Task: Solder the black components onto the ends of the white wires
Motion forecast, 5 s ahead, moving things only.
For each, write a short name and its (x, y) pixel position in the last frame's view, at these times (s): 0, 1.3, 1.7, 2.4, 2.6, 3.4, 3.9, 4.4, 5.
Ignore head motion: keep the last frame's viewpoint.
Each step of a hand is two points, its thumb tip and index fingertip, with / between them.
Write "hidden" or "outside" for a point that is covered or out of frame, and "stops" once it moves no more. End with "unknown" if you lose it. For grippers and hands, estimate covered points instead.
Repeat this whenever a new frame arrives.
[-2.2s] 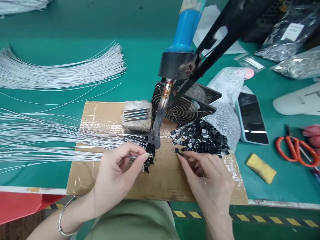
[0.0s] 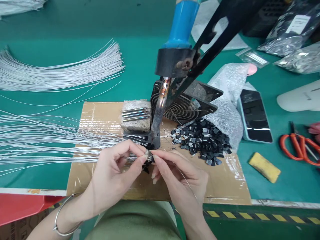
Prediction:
small black component: (150, 157) (151, 142) stops
small bunch of white wires: (82, 149) (82, 140) (84, 140) (84, 139) (83, 140) stops
left hand: (146, 157)/(147, 165) (146, 143)/(144, 148) (147, 141)/(146, 145) (148, 140)/(148, 144) (148, 140)/(147, 144) (147, 140)/(147, 145) (147, 140)/(147, 146) (147, 141)/(147, 146) (147, 143)/(147, 149)
right hand: (156, 158)/(151, 154) (164, 157)/(168, 167) (166, 155)/(170, 166) (166, 154)/(169, 165) (166, 154)/(170, 165) (163, 156)/(166, 164) (162, 156)/(167, 164) (163, 156)/(167, 165) (164, 154)/(167, 165)

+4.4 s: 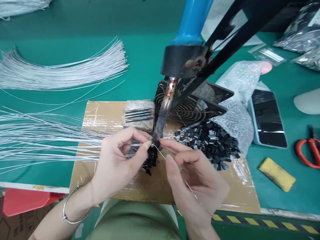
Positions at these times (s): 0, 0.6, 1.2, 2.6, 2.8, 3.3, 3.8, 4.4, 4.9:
thin solder wire: (187, 184) (186, 182) (186, 184) (177, 183) (177, 182) (177, 182) (177, 182) (186, 178) (213, 166)
left hand: (150, 142)/(149, 148) (150, 145)/(150, 150) (149, 144)/(150, 150) (147, 145)/(149, 151) (147, 145)/(149, 152) (145, 146)/(148, 153) (148, 145)/(150, 150) (144, 147)/(143, 152) (139, 148)/(139, 156)
right hand: (166, 159)/(171, 169) (167, 156)/(171, 168) (168, 158)/(171, 169) (160, 158)/(163, 167) (160, 159)/(164, 167) (160, 157)/(163, 165) (159, 157)/(163, 164) (187, 150)/(188, 155) (229, 161)/(193, 151)

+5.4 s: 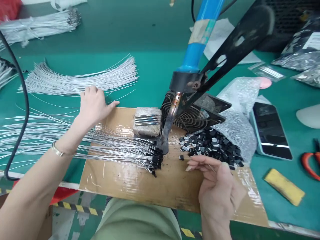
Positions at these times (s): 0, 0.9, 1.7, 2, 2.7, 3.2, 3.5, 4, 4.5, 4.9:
thin solder wire: (214, 171) (206, 173) (175, 188) (180, 189) (190, 182) (185, 182) (185, 182) (185, 180) (186, 178) (189, 176)
small bunch of white wires: hidden (58, 120) (94, 135) (94, 138) (97, 144) (99, 142) (100, 142) (99, 143) (99, 141) (99, 140)
left hand: (115, 102)/(103, 96) (114, 119)/(111, 124) (136, 164)/(136, 173) (143, 167)/(136, 179) (153, 162)/(149, 170) (154, 161)/(152, 168) (156, 161)/(152, 171) (155, 163)/(151, 172) (154, 161)/(150, 170) (152, 160)/(152, 168)
right hand: (225, 164)/(195, 161) (210, 167)/(189, 160) (153, 179)/(153, 176) (155, 177)/(158, 186) (171, 162)/(163, 164) (164, 166)/(158, 163) (163, 166)/(159, 166) (164, 166)/(159, 168) (164, 165)/(158, 166) (164, 162)/(158, 165)

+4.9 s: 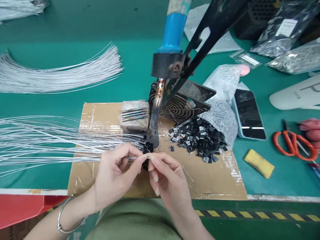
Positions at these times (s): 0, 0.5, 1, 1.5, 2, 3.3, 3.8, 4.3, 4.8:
thin solder wire: (178, 168) (173, 175) (173, 175) (175, 171) (173, 172) (189, 171) (180, 170) (178, 168) (178, 168)
small black component: (171, 149) (171, 149) (171, 149) (171, 149) (171, 149) (160, 155) (151, 154) stops
left hand: (141, 157)/(143, 165) (143, 154)/(142, 162) (141, 157)/(143, 165) (143, 159)/(144, 167) (141, 157)/(144, 164) (142, 154)/(143, 157) (143, 153)/(144, 160) (145, 153)/(147, 161) (145, 153)/(147, 160)
right hand: (153, 157)/(148, 161) (153, 160)/(148, 158) (152, 160)/(149, 161) (154, 160)/(151, 164) (153, 158)/(149, 162) (162, 152)/(161, 153) (153, 152)/(153, 152) stops

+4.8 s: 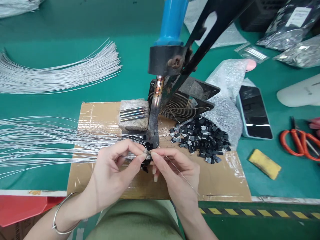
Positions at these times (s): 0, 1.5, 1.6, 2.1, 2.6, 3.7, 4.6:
thin solder wire: (178, 171) (180, 180) (180, 179) (180, 175) (181, 174) (182, 175) (179, 176)
small black component: (149, 155) (149, 142) (149, 142) (150, 140) stops
small bunch of white wires: (80, 143) (81, 137) (82, 137) (82, 135) (82, 136) (80, 136) (80, 136)
left hand: (144, 154)/(146, 162) (146, 144)/(145, 149) (146, 144)/(145, 149) (145, 141)/(144, 145) stops
right hand: (152, 154)/(151, 155) (163, 157)/(165, 169) (164, 157)/(166, 168) (162, 154)/(164, 165) stops

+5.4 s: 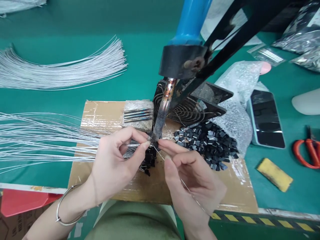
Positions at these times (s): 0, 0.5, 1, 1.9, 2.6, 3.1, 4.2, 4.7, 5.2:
thin solder wire: (182, 183) (182, 183) (182, 182) (182, 181) (181, 180) (179, 181) (177, 181) stops
right hand: (165, 159)/(168, 170) (164, 159)/(167, 168) (165, 158)/(167, 169) (163, 159)/(166, 168) (162, 159)/(166, 168) (162, 159)/(165, 168) (159, 159)/(161, 166) stops

